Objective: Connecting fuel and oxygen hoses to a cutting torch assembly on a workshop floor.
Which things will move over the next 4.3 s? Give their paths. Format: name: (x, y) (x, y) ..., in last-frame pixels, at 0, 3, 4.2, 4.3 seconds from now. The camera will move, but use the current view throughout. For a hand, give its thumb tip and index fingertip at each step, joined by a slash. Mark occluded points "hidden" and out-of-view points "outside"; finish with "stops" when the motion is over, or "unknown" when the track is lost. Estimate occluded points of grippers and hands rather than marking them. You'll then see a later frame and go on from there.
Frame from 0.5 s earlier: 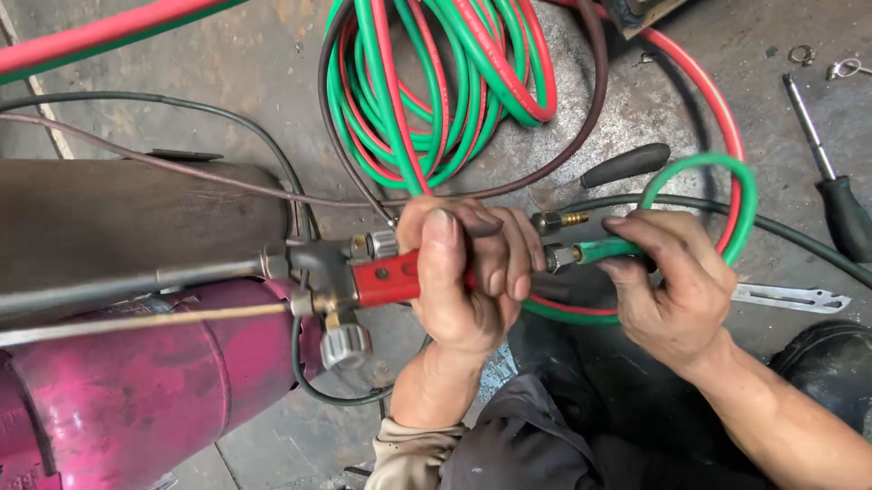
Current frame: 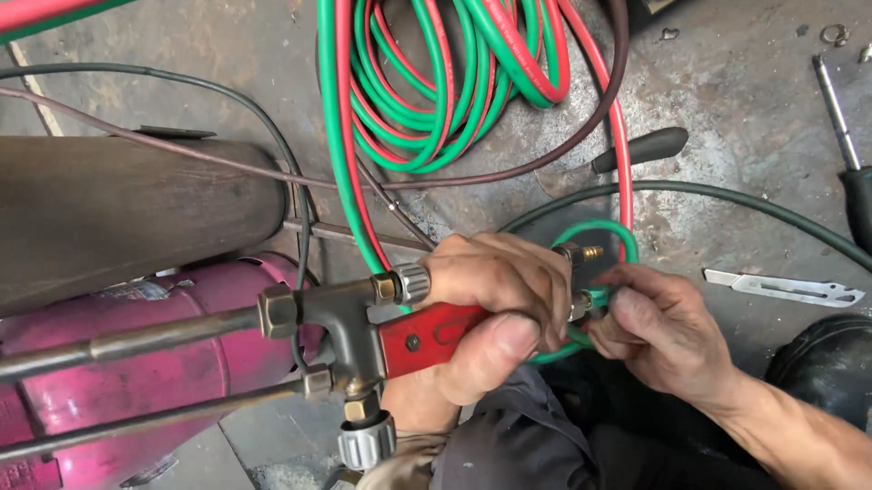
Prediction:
cutting torch with red handle: (413, 343) (443, 203) (418, 140) (426, 134)
green and red twin gas hose: (598, 297) (618, 269) (595, 230) (597, 213)
left hand: (510, 318)/(514, 327) (502, 211)/(526, 221) (463, 139)/(496, 164) (481, 126)/(512, 151)
right hand: (632, 301)/(596, 290) (633, 265)/(647, 304) (590, 247)/(592, 257) (592, 235)/(603, 239)

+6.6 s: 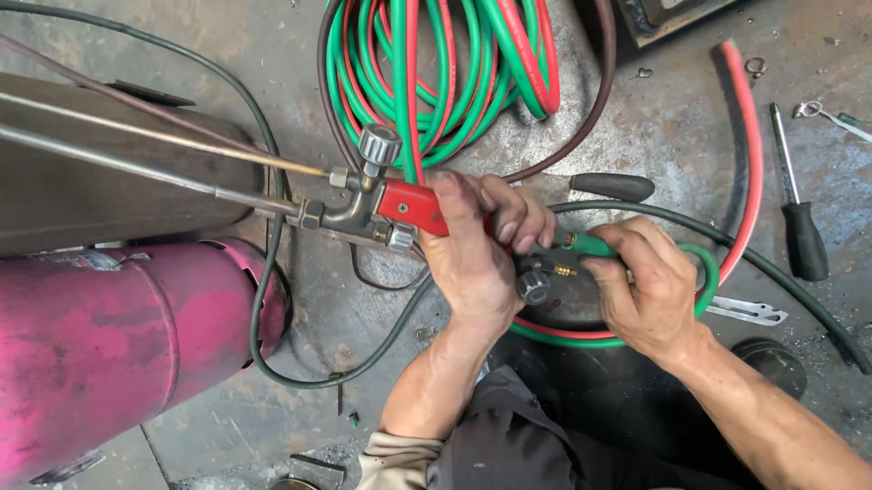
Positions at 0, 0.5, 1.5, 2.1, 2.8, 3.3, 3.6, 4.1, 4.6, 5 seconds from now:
cutting torch with red handle: (405, 206) (430, 216) (513, 148) (464, 202) (482, 218) (442, 212) (464, 241) (492, 229) (448, 223) (513, 254)
green and red twin gas hose: (594, 246) (586, 326) (597, 286) (593, 250) (603, 287) (597, 277) (606, 325) (596, 288) (610, 281) (583, 330)
left hand: (432, 178)/(478, 216) (463, 261)/(502, 271) (580, 171)/(578, 207) (513, 182)/(531, 211) (519, 254)/(539, 273) (475, 203)/(510, 229) (507, 262)/(539, 271) (511, 296)/(533, 310) (481, 216)/(519, 234) (537, 308)/(552, 308)
right hand: (584, 259)/(594, 240) (613, 328)/(585, 344) (600, 309)/(586, 314) (593, 263)/(597, 238) (597, 332)/(568, 337) (578, 285)/(590, 259) (583, 333)/(588, 313) (586, 332)/(568, 350) (607, 285)/(615, 271) (600, 336)/(576, 332)

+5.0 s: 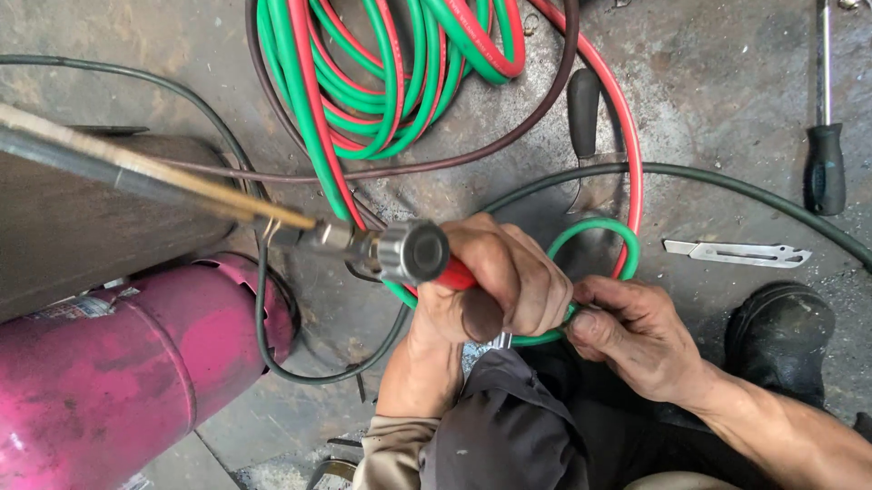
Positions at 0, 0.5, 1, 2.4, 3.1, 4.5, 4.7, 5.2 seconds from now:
cutting torch with red handle: (443, 272) (474, 206) (430, 128) (424, 140) (400, 131) (314, 258) (329, 250) (347, 266)
green and red twin gas hose: (568, 316) (568, 327) (577, 274) (565, 261) (555, 241) (547, 246) (547, 252) (567, 254)
left hand: (464, 335)/(498, 322) (483, 286)/(505, 298) (456, 132)/(491, 174) (469, 133)/(486, 182) (441, 117)/(464, 176) (284, 285)/(335, 176) (287, 290)/(350, 200) (333, 264)/(409, 228)
right hand: (585, 321)/(563, 317) (592, 316)/(562, 338) (608, 281)/(569, 299) (573, 266)/(551, 265) (565, 251)/(548, 252) (569, 260)/(587, 228) (564, 276)/(562, 237) (568, 270)/(566, 242)

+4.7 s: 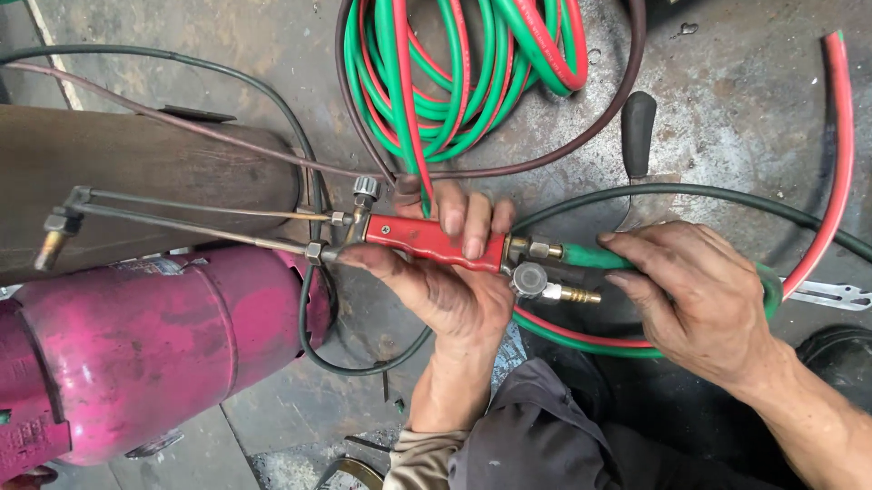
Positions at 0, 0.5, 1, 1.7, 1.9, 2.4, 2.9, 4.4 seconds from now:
cutting torch with red handle: (388, 231) (410, 244) (430, 269) (464, 309) (426, 243) (427, 263) (513, 280) (442, 219)
green and red twin gas hose: (594, 257) (615, 261) (609, 295) (621, 343) (631, 274) (624, 300) (742, 290) (642, 273)
left hand: (348, 264)/(411, 187) (398, 240)/(470, 215) (441, 259)/(501, 270) (486, 390)/(520, 381) (472, 247)/(517, 282) (453, 264)/(505, 292) (558, 311)/(571, 311) (469, 189)/(513, 242)
right hand: (610, 282)/(612, 243) (613, 277)/(614, 249) (601, 309)/(606, 281) (614, 321)/(589, 322) (621, 287)/(617, 262) (628, 310)/(625, 296) (630, 285)/(604, 302) (641, 281)/(647, 269)

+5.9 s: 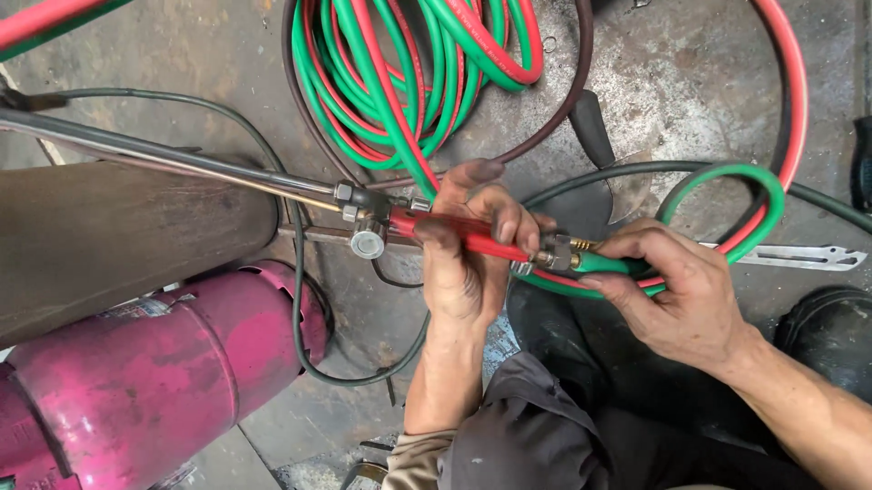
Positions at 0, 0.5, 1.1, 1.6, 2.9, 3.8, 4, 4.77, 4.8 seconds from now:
cutting torch with red handle: (411, 225) (371, 228) (347, 246) (363, 261) (341, 275) (320, 279) (321, 285) (337, 350) (339, 350)
green and red twin gas hose: (602, 264) (559, 284) (537, 310) (555, 297) (537, 296) (522, 286) (537, 282) (569, 315) (570, 320)
left hand: (427, 244)/(506, 184) (363, 218)/(429, 222) (360, 246)/(407, 260) (395, 247)/(427, 258) (371, 263)/(402, 272) (357, 266)/(390, 273) (324, 284)/(390, 267) (389, 327)/(424, 329) (394, 329)/(427, 332)
right hand: (591, 282)/(608, 257) (569, 313)/(562, 273) (562, 331)/(558, 345) (553, 280)/(546, 277) (550, 279)/(546, 266) (550, 291)/(548, 269) (549, 303)/(545, 270) (593, 304)/(573, 318) (593, 305)/(574, 325)

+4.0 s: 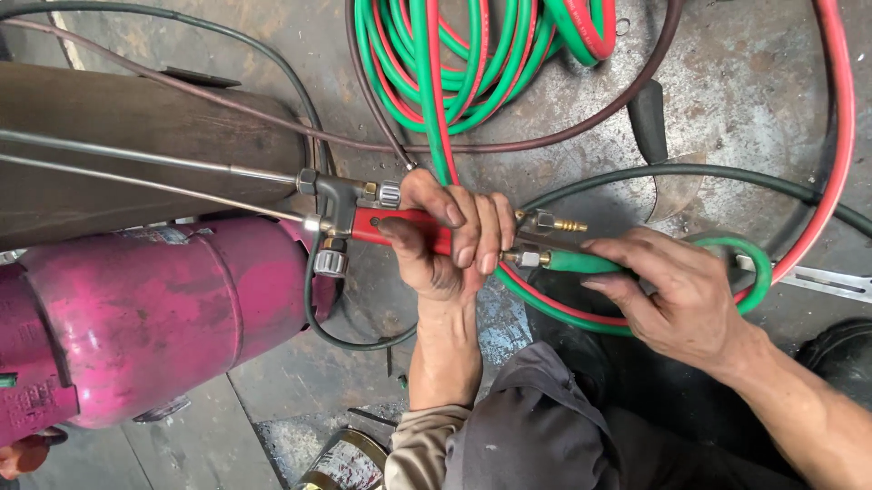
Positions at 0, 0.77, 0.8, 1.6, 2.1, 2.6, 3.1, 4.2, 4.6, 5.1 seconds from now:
cutting torch with red handle: (376, 225) (403, 287) (406, 288) (485, 220) (419, 248) (463, 260) (505, 216) (474, 290) (524, 315) (505, 208)
green and red twin gas hose: (582, 263) (610, 300) (612, 305) (610, 304) (629, 284) (618, 320) (620, 325) (626, 317) (628, 338) (612, 344)
left hand: (381, 224)/(448, 218) (470, 268)/(491, 282) (476, 271)/(494, 285) (580, 238)/(570, 264) (466, 196)/(500, 225) (535, 259)/(538, 280) (597, 259)/(586, 281) (567, 277)/(567, 300) (625, 328)/(593, 328) (595, 240)/(576, 275)
right hand: (592, 285)/(594, 251) (640, 291)/(613, 304) (641, 292)/(614, 311) (621, 294)/(596, 319) (647, 290)/(638, 273) (646, 303)/(627, 343) (624, 303)/(621, 349) (661, 305)/(619, 319) (632, 317)/(640, 359) (623, 321)/(606, 368)

